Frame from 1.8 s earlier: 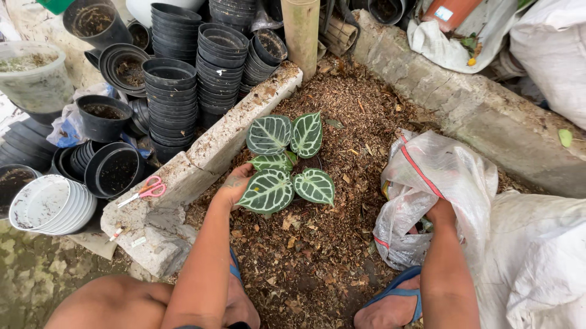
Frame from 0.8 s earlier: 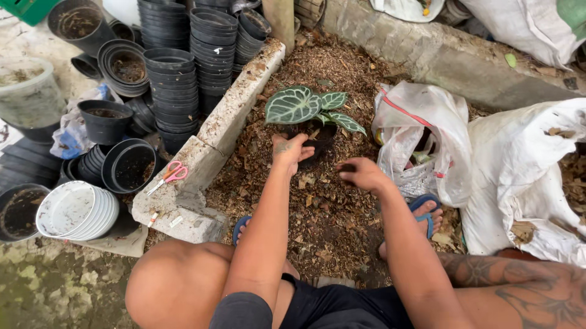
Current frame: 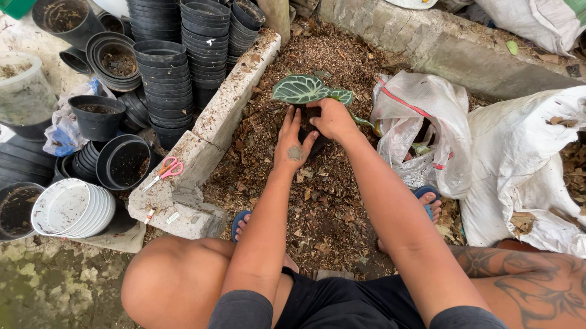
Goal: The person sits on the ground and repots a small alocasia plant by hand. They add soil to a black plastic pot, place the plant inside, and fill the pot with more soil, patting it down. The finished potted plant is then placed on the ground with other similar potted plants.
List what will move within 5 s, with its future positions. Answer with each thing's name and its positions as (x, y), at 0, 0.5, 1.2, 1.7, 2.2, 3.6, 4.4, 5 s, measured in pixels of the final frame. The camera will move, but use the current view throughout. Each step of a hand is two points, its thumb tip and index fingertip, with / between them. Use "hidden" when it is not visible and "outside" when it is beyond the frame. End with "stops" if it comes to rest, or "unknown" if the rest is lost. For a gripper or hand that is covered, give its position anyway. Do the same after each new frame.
alocasia plant in black plastic pot: (309, 116) (310, 114) (315, 123) (315, 124) (312, 125) (299, 124) (299, 118) (295, 121)
left hand: (317, 134)/(297, 108) (318, 137)/(289, 105) (317, 139)/(306, 120) (312, 140)/(307, 120) (310, 145)/(306, 126) (295, 152)/(291, 142) (298, 143)/(290, 121) (297, 149)/(291, 125)
right hand: (314, 120)/(311, 103) (315, 120)/(299, 103) (336, 138)/(327, 126) (334, 141)/(323, 128) (332, 147)/(319, 130) (322, 149)/(314, 138) (306, 148)/(303, 129) (302, 152)/(303, 130)

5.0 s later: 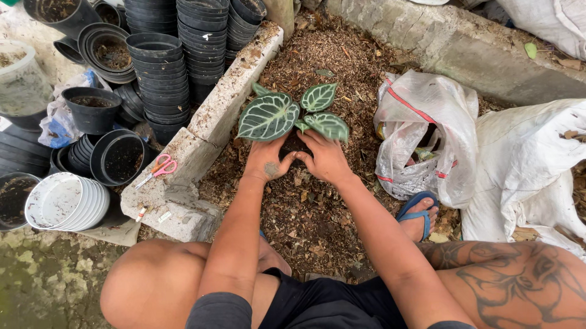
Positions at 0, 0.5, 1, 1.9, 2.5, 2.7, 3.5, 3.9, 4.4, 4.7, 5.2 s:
alocasia plant in black plastic pot: (294, 125) (293, 128) (292, 130) (303, 133) (308, 149) (304, 142) (296, 154) (295, 152) (298, 149) (299, 152) (297, 154)
left hand: (295, 154)/(290, 128) (293, 153)/(284, 141) (292, 156)/(290, 144) (266, 144)/(276, 139) (291, 133)/(281, 126) (289, 133)/(273, 122) (267, 152)/(264, 140) (265, 145)/(260, 139) (266, 156)/(268, 143) (269, 158)/(269, 145) (274, 159)/(267, 144)
right hand: (299, 158)/(301, 135) (306, 151)/(303, 141) (307, 154)/(301, 145) (346, 131)/(337, 125) (330, 139)/(331, 127) (336, 131)/(332, 122) (327, 147)/(325, 132) (329, 140)/(326, 127) (339, 133)/(330, 125) (345, 130)/(329, 127) (336, 136)/(326, 129)

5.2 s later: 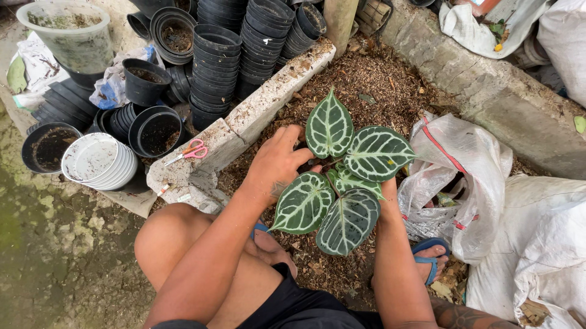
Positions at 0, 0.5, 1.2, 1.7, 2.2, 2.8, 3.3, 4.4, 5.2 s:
alocasia plant in black plastic pot: (337, 170) (339, 168) (338, 166) (333, 167) (333, 165) (330, 155) (318, 142) (315, 158) (334, 165)
left hand: (320, 172)/(316, 156) (317, 161)/(311, 154) (285, 130)/(279, 124) (320, 161)/(303, 133) (313, 156)/(311, 145) (290, 126)/(288, 109) (276, 131)/(282, 132) (272, 140)/(282, 139) (330, 207)/(325, 154)
right hand: (377, 160)/(366, 151) (382, 160)/(373, 149) (377, 159)/(372, 150) (371, 160)/(364, 149) (364, 160)/(359, 151) (367, 158)/(358, 153) (372, 159)/(365, 144) (345, 167)/(351, 147) (379, 149)/(371, 146)

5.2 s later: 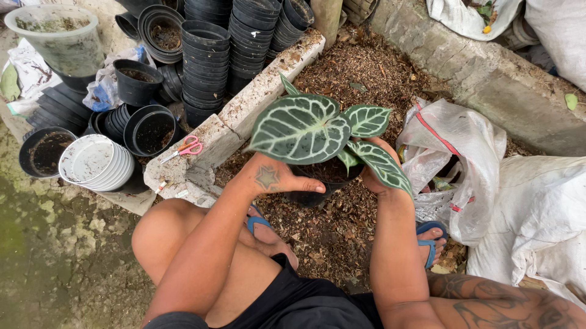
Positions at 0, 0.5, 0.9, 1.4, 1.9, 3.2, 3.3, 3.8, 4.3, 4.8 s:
alocasia plant in black plastic pot: (324, 154) (325, 149) (313, 127) (310, 129) (310, 126) (302, 125) (305, 125) (327, 148) (328, 156) (324, 165)
left hand: (321, 193)/(315, 142) (285, 141)/(293, 144) (268, 121)/(278, 126) (270, 128)/(280, 126) (284, 127)/(282, 126) (257, 127)/(270, 123) (257, 127)/(270, 123) (282, 142)/(295, 137) (277, 136)/(295, 138) (278, 135)/(296, 139)
right hand: (369, 136)/(361, 133) (368, 136)/(363, 132) (381, 127)/(374, 124) (304, 155)/(322, 123) (288, 162)/(308, 123) (346, 135)/(346, 124) (354, 134)/(352, 120) (366, 134)/(363, 122) (356, 146)/(366, 111) (346, 159)/(342, 134)

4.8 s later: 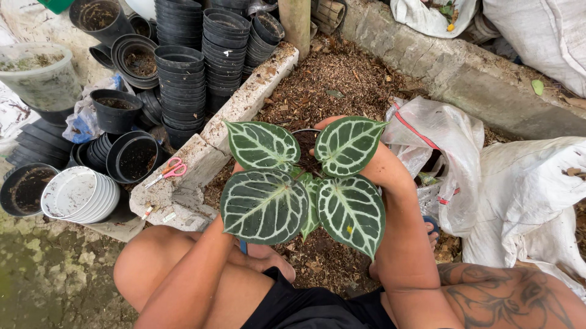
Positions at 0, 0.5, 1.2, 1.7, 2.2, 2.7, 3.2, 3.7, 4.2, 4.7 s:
alocasia plant in black plastic pot: (306, 174) (297, 156) (295, 162) (298, 169) (299, 178) (298, 186) (311, 189) (311, 180) (306, 168) (283, 139)
left hand: (259, 149)/(277, 150) (244, 143)/(266, 146) (276, 150)/(260, 137) (278, 150)/(268, 132) (287, 159)/(273, 154) (283, 156)/(283, 152) (293, 167)/(287, 159) (281, 154)/(286, 157) (280, 145)/(272, 169) (241, 125)/(250, 141)
right hand: (325, 165)/(318, 142) (379, 126)/(368, 111) (326, 156)/(327, 139) (327, 155)/(324, 137) (326, 159)/(322, 135) (321, 167)/(320, 147) (333, 162)/(329, 146) (344, 155)/(342, 147) (359, 145)/(356, 139) (320, 156)/(319, 141)

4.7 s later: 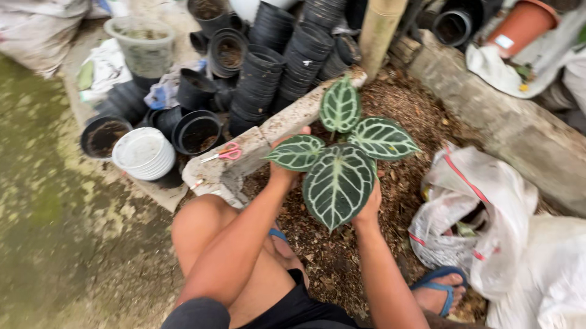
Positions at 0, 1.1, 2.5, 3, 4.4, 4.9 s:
alocasia plant in black plastic pot: (339, 154) (362, 141) (359, 162) (360, 165) (361, 159) (362, 151)
left hand: (307, 131)/(309, 147) (340, 155)/(330, 151) (355, 183)/(339, 144) (337, 165)/(338, 150) (327, 150)/(323, 143) (333, 155)/(336, 151)
right hand: (369, 178)/(370, 164) (399, 154)/(394, 152) (364, 178)/(366, 170) (367, 173)/(367, 164) (372, 171)/(370, 173) (390, 143)/(379, 147)

